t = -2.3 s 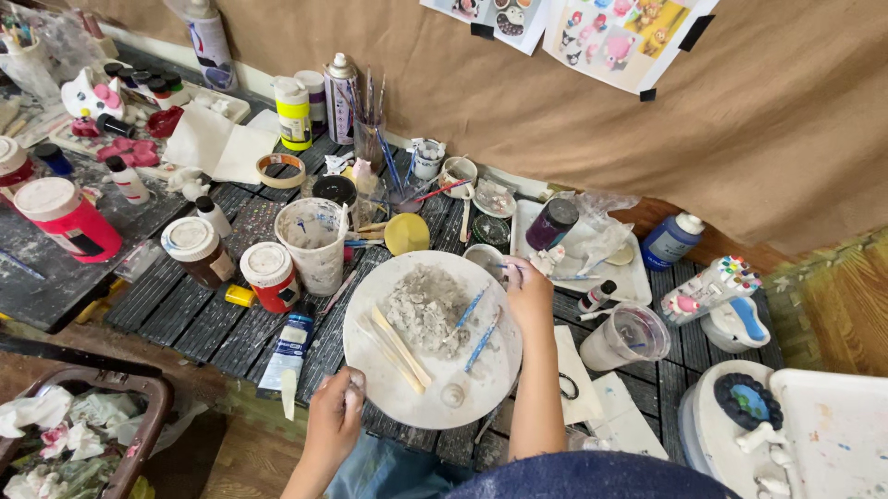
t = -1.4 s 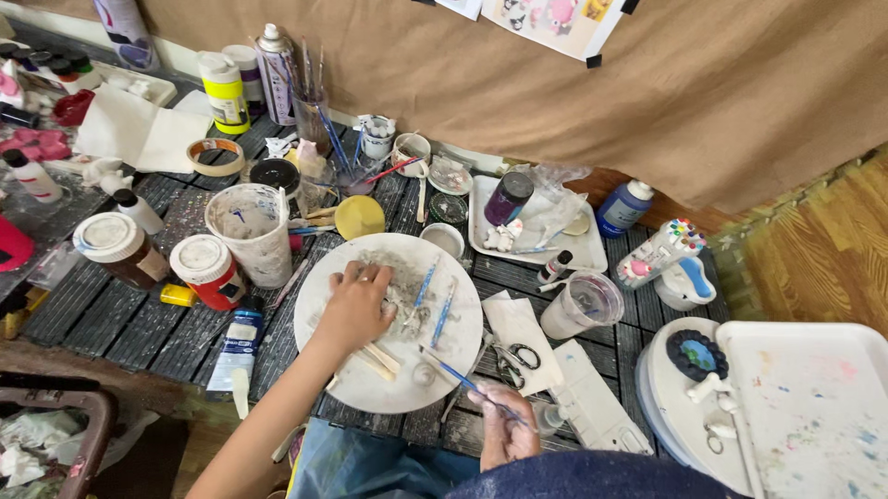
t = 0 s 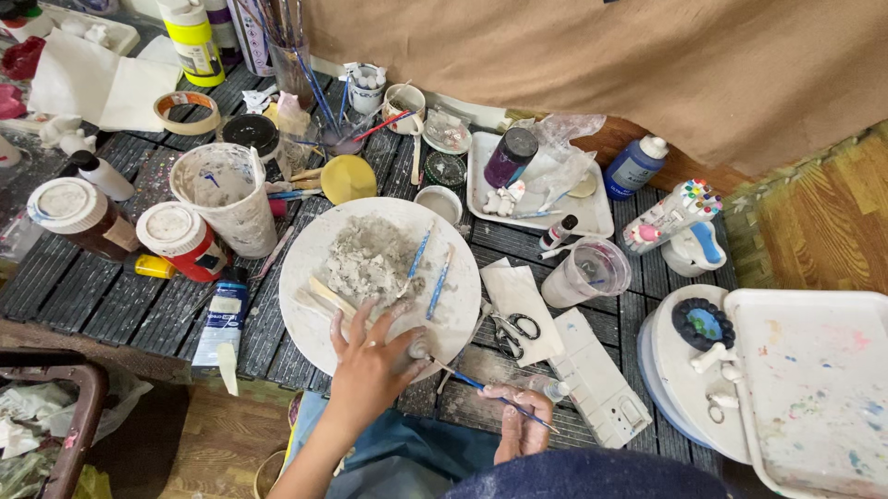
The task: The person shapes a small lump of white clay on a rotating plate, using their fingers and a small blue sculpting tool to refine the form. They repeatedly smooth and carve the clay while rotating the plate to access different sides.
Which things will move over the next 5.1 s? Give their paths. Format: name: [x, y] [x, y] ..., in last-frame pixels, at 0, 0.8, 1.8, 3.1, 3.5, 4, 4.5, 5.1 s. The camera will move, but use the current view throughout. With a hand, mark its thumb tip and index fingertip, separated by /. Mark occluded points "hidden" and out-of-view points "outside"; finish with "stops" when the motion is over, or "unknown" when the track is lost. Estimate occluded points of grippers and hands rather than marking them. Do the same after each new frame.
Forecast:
thin blue-handled sculpting brush: [486, 390] [492, 386] [490, 383] [487, 402] [494, 392] [492, 392] [491, 394] [482, 372]
left hand: [422, 368]/[415, 335] [419, 373]/[420, 340] [421, 377]/[419, 344] [422, 370]/[409, 341] [418, 378]/[411, 334] [409, 372]/[405, 360] [413, 375]/[401, 332] [409, 381]/[394, 329]
right hand: [513, 408]/[514, 397] [517, 401]/[520, 388] [506, 389]/[510, 377] [505, 419]/[511, 410] [522, 411]/[528, 399] [519, 407]/[526, 394] [515, 407]/[521, 394] [505, 381]/[512, 370]

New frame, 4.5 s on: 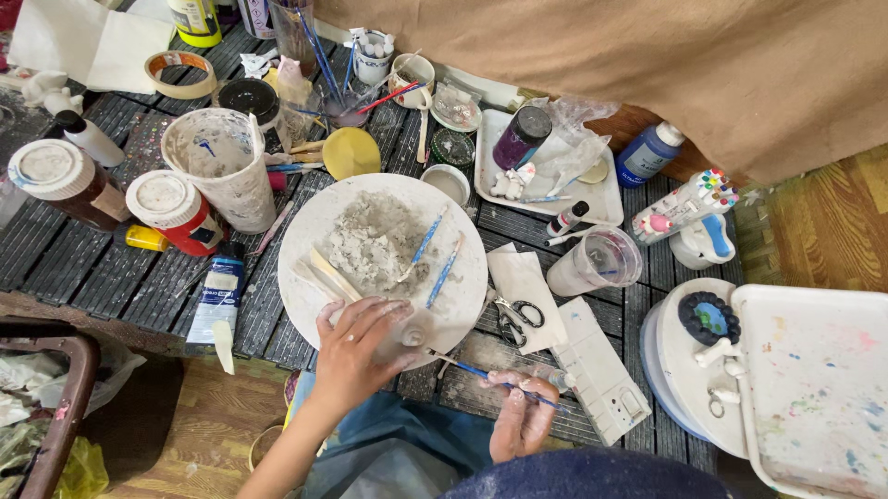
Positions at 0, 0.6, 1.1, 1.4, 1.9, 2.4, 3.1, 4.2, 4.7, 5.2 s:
thin blue-handled sculpting brush: [493, 378] [485, 356] [489, 355] [491, 356] [492, 360] [495, 368] [453, 397] stops
right hand: [517, 392]/[523, 379] [508, 366]/[516, 355] [510, 363]/[517, 352] [510, 361]/[516, 348] [514, 368]/[521, 356] [517, 381]/[525, 371] [470, 431]/[474, 426] [470, 431]/[471, 426] [462, 441]/[456, 425] [476, 447]/[465, 427]

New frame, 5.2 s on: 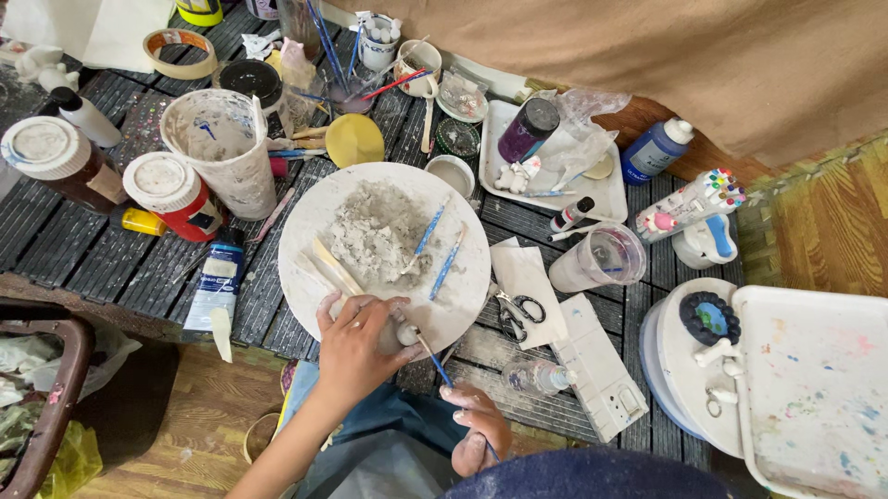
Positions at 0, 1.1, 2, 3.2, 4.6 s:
thin blue-handled sculpting brush: [452, 387] [456, 389] [465, 383] [479, 387] [468, 390]
left hand: [421, 350]/[399, 301] [420, 348]/[399, 304] [420, 345]/[396, 304] [409, 350]/[407, 316] [381, 344]/[401, 320]
right hand: [478, 439]/[466, 418] [485, 422]/[468, 410] [500, 413]/[482, 403] [516, 421]/[504, 406] [504, 413]/[490, 401]

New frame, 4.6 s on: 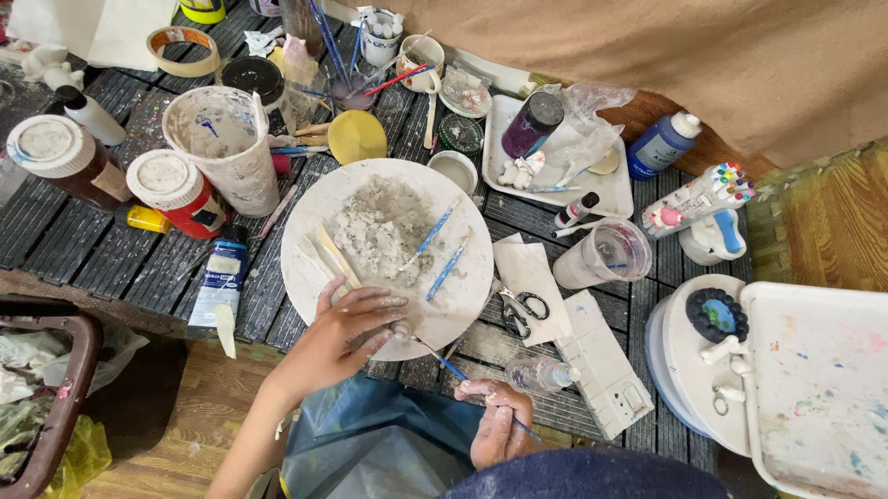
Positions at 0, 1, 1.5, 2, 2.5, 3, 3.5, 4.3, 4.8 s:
thin blue-handled sculpting brush: [472, 387] [468, 349] [482, 357] [485, 379] [464, 377] [474, 373] [462, 380] [467, 342] [467, 344]
left hand: [384, 341]/[404, 317] [394, 351]/[401, 318] [394, 351]/[401, 317] [394, 353]/[395, 300] [398, 352]/[389, 297] [396, 348]/[394, 301] [394, 350]/[392, 298] [394, 352]/[390, 290] [397, 351]/[390, 290]
right hand: [508, 410]/[493, 398] [500, 351]/[490, 330] [511, 364]/[500, 348] [518, 401]/[506, 384] [492, 395]/[487, 382] [505, 392]/[499, 375] [491, 400]/[482, 386] [490, 336]/[490, 315] [491, 340]/[489, 320]

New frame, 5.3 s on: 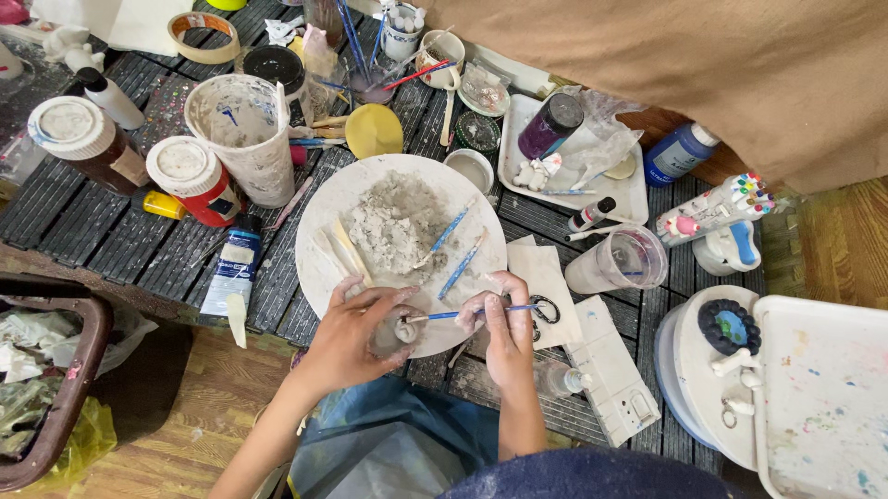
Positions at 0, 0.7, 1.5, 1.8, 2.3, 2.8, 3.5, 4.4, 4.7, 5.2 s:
thin blue-handled sculpting brush: [470, 312] [478, 347] [493, 355] [485, 344] [496, 346] [473, 364] [487, 363] [495, 363] stops
left hand: [403, 355]/[409, 289] [410, 349]/[394, 294] [404, 353]/[399, 289] [409, 348]/[401, 289] [408, 346]/[398, 289] [407, 349]/[402, 288] [411, 346]/[407, 290] [389, 365]/[402, 299] [407, 351]/[404, 304] [408, 350]/[410, 325]
right hand: [491, 297]/[488, 276] [514, 357]/[511, 341] [528, 362]/[525, 345] [512, 343]/[505, 327] [536, 347]/[530, 331] [500, 372]/[491, 360] [524, 372]/[519, 356] [538, 370]/[530, 356] stops

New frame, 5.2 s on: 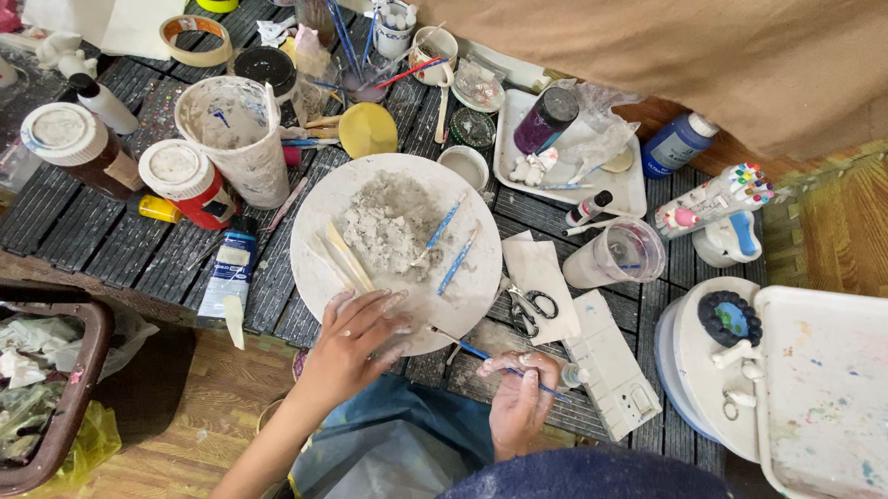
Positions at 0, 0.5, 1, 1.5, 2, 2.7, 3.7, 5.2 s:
left hand: [403, 349]/[405, 324] [394, 356]/[387, 334] [413, 366]/[412, 329] [391, 360]/[389, 333] [391, 356]/[391, 341] [397, 366]/[389, 333] [419, 364]/[418, 330] [418, 339]/[408, 297]

